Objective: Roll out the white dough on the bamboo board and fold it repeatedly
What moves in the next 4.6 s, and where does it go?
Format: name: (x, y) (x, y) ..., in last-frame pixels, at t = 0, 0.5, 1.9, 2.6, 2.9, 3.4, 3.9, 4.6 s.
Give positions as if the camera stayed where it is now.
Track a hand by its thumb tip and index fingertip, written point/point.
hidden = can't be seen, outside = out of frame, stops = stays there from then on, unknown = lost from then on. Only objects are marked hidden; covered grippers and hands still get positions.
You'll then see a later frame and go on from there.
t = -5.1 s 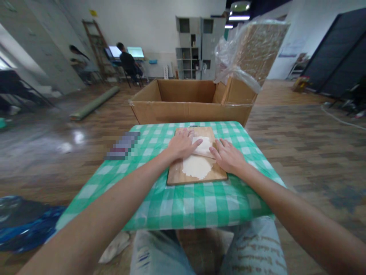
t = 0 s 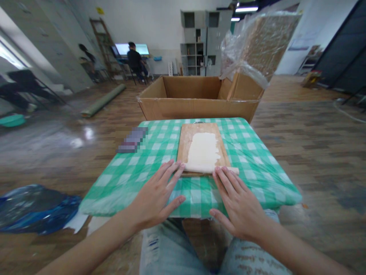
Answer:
wooden rolling pin: (201, 169) (200, 167) (223, 117) (220, 118) (220, 117) (223, 117) stops
flat white dough sheet: (203, 151) (203, 151) (203, 151) (205, 154) (205, 152) (202, 116) (199, 150) (199, 150)
left hand: (183, 199)/(185, 167) (185, 178)/(189, 166) (204, 142)/(196, 136) (204, 142)/(197, 138) (203, 140)/(198, 137) (204, 105)/(200, 109) (192, 153)/(194, 149) (214, 148)/(209, 136)
right hand: (211, 213)/(214, 175) (215, 183)/(212, 166) (224, 132)/(225, 131) (223, 133)/(223, 132) (223, 134)/(224, 133) stops

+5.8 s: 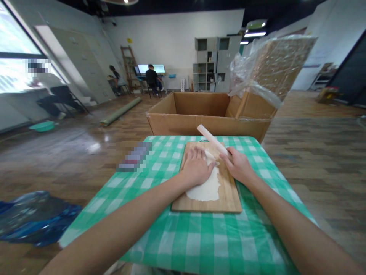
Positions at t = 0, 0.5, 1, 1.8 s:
wooden rolling pin: (216, 143) (212, 146) (203, 158) (201, 149)
left hand: (218, 164)/(210, 152) (236, 232)/(234, 197) (195, 152)/(194, 149) (192, 142)/(192, 144)
right hand: (222, 155)/(224, 155) (221, 157)/(222, 156) (212, 162)/(210, 157) (209, 142)/(208, 143)

